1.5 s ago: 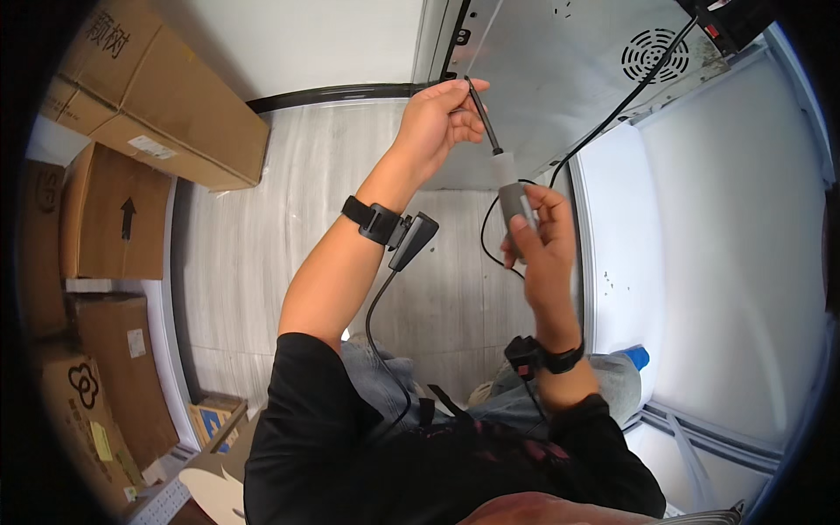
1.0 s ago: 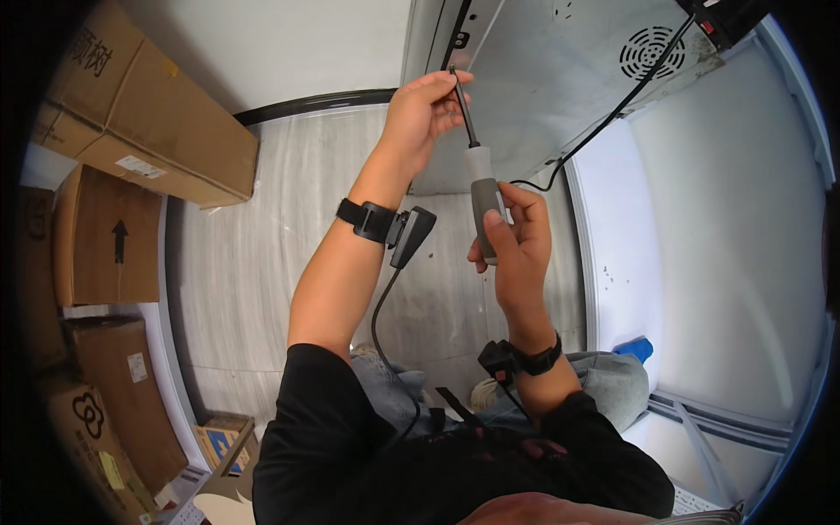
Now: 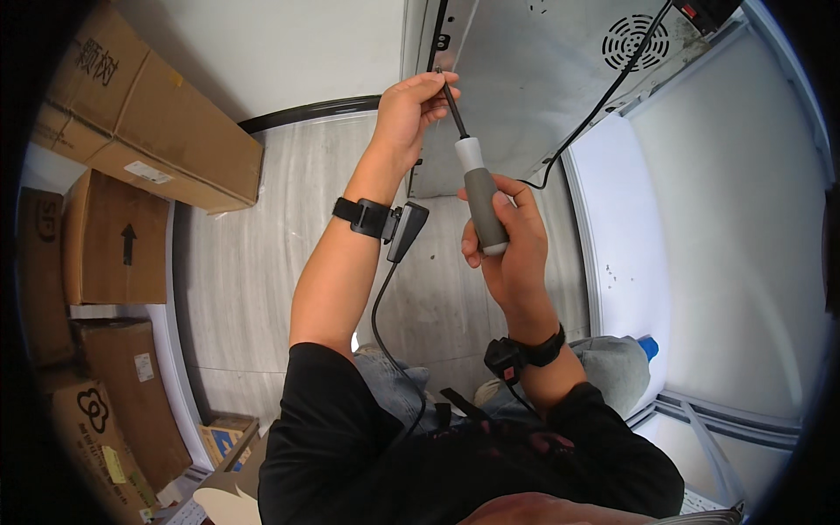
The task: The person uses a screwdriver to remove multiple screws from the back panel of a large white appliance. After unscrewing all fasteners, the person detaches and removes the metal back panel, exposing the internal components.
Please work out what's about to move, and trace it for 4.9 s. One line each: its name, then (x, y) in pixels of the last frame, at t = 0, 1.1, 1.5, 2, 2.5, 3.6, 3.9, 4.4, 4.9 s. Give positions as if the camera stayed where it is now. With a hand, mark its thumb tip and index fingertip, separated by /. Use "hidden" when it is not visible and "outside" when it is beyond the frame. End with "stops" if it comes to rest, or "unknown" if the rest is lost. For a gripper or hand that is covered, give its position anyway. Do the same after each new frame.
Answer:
gray-handled screwdriver: (469, 154) (454, 149) (452, 152) (463, 144) (463, 149) (455, 156) (462, 157) (483, 167) (647, 147)
small metal screw: hidden (433, 68) (436, 70) (433, 68) (432, 71) (432, 68) (435, 67) (443, 77) (571, 84)
left hand: (436, 76)/(453, 79) (445, 77)/(454, 77) (449, 80)/(453, 83) (450, 78)/(455, 79) (451, 82)/(456, 81) (453, 83)/(452, 86) (457, 85)/(455, 82) (452, 80)/(459, 82) (538, 72)/(556, 76)
right hand: (503, 193)/(488, 182) (483, 215)/(511, 176) (470, 213)/(481, 184) (466, 230)/(469, 206) (460, 217)/(479, 190) (449, 221)/(478, 187) (457, 224)/(485, 190) (480, 231)/(506, 202) (684, 195)/(683, 165)

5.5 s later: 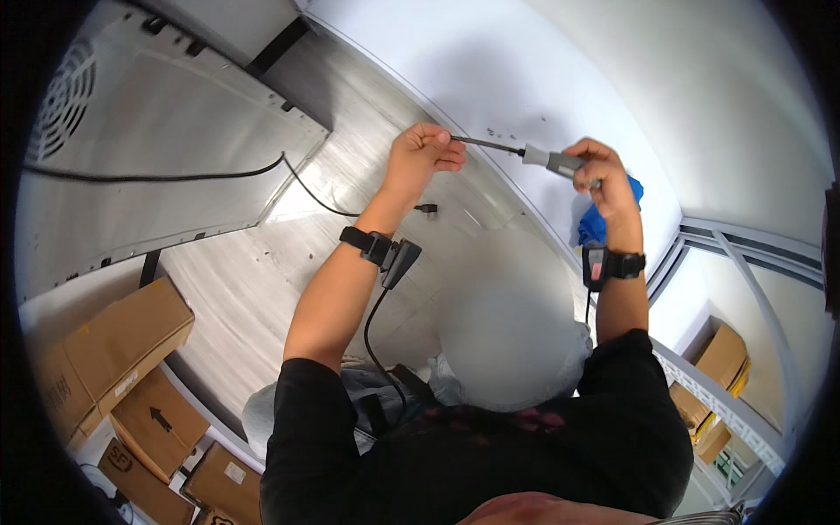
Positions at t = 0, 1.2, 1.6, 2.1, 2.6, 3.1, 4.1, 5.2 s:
gray-handled screwdriver: (535, 156) (577, 134) (316, 155) (160, 267) (202, 247) (222, 219) (223, 225) (238, 225)
left hand: (444, 132)/(449, 136) (486, 143)/(481, 149) (202, 137)/(244, 108) (176, 175)/(192, 158) (174, 165)/(191, 143) (181, 147)/(198, 126) (183, 139)/(199, 124) (196, 147)/(208, 131)
right hand: (581, 171)/(570, 158) (618, 162)/(606, 142) (415, 191)/(404, 148) (188, 309)/(191, 269) (221, 289)/(247, 257) (247, 252)/(265, 233) (245, 272)/(258, 239) (248, 268)/(265, 245)

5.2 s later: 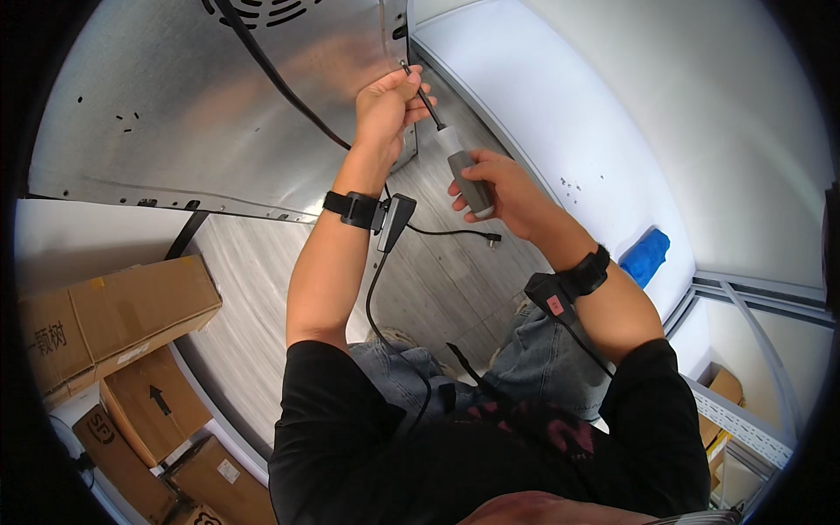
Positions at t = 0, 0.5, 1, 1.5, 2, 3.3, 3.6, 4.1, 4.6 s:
gray-handled screwdriver: (449, 140) (447, 140) (456, 139) (483, 147) (582, 115) (523, 127) (482, 154) (469, 152) (468, 148)
small metal screw: (403, 63) (400, 63) (403, 64) (422, 77) hidden hidden hidden hidden hidden
left hand: (414, 76)/(423, 71) (413, 76)/(419, 72) (411, 78)/(421, 70) (420, 75)/(435, 75) (504, 74)/(509, 76) (455, 77)/(471, 75) (431, 107)/(441, 105) (425, 107)/(434, 104) (428, 105)/(435, 101)
right hand: (459, 171)/(454, 169) (452, 178)/(455, 167) (454, 186)/(464, 162) (484, 184)/(494, 167) (594, 142)/(601, 130) (535, 144)/(533, 144) (491, 171)/(491, 173) (475, 167)/(474, 168) (479, 159)/(475, 167)

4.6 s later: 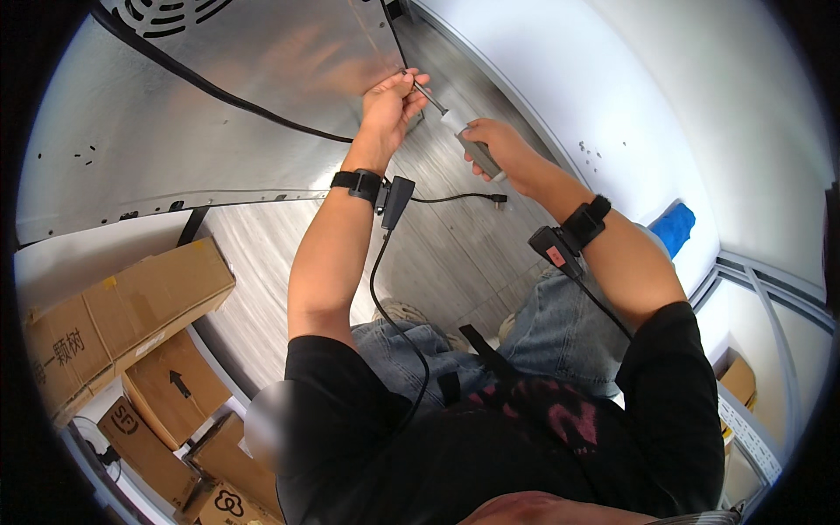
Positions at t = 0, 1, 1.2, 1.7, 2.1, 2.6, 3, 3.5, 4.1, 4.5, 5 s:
gray-handled screwdriver: (453, 122) (445, 130) (442, 134) (436, 141) (434, 143) (436, 145) (439, 147) (441, 150) (442, 145) (461, 157) (499, 179)
small metal screw: (403, 71) (401, 76) (400, 80) (398, 85) (397, 83) (400, 85) (399, 92) (398, 94) (396, 87) (417, 99) (455, 111)
left hand: (408, 78)/(417, 73) (415, 81)/(417, 80) (412, 86)/(415, 90) (412, 89)/(414, 94) (411, 83)/(412, 91) (416, 86)/(419, 88) (417, 91)/(418, 92) (415, 96)/(417, 94) (413, 90)/(414, 91) (431, 99)/(429, 99) (455, 108)/(461, 105)
right hand: (465, 133)/(462, 141) (446, 160)/(461, 138) (446, 169)/(457, 140) (443, 186)/(453, 153) (438, 188)/(446, 167) (445, 189)/(447, 172) (439, 200)/(448, 178) (448, 202)/(456, 185) (454, 197)/(461, 182) (473, 217)/(480, 191) (508, 241)/(514, 212)

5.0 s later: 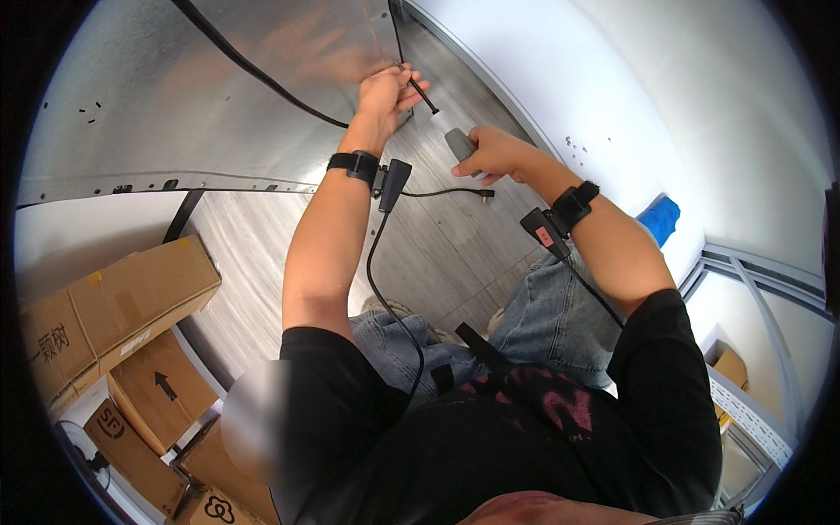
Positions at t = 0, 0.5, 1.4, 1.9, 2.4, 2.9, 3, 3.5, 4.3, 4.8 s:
gray-handled screwdriver: (444, 122) (413, 105) (532, 68) (514, 59) (351, 136) (224, 271) (223, 284) (213, 307) (209, 305) (207, 303)
small metal screw: (402, 68) (375, 63) hidden hidden hidden hidden hidden hidden hidden hidden
left hand: (403, 68)/(410, 68) (374, 60)/(385, 61) (484, 85)/(485, 83) (491, 98)/(491, 88) (390, 141)/(396, 126) (181, 257)/(195, 235) (182, 261)/(196, 241) (185, 263)/(193, 248) (188, 254)/(197, 242) (186, 255)/(196, 246)
right hand: (454, 174)/(463, 157) (427, 147)/(440, 134) (545, 94)/(552, 94) (539, 85)/(544, 81) (396, 166)/(373, 145) (251, 299)/(260, 286) (244, 307)/(255, 298) (231, 323)/(240, 327) (228, 315)/(229, 327) (222, 317)/(227, 323)

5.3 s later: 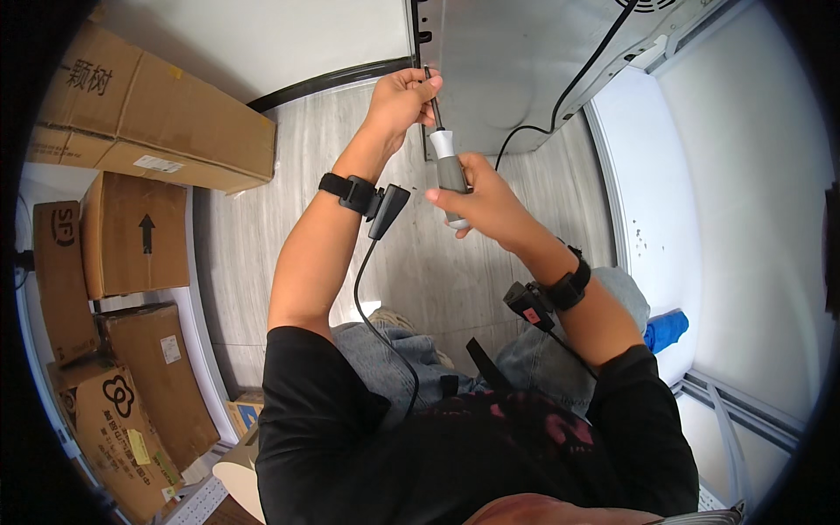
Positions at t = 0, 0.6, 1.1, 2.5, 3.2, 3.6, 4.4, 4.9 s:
gray-handled screwdriver: (442, 143) (423, 143) (431, 138) (419, 141) (426, 139) (430, 140) (421, 147) (420, 146)
right hand: (436, 196)/(448, 177) (403, 201)/(415, 176) (416, 196)/(421, 170) (410, 184)/(408, 181) (418, 169)/(413, 162) (422, 170)/(414, 159) (403, 196)/(409, 168) (413, 198)/(412, 175)

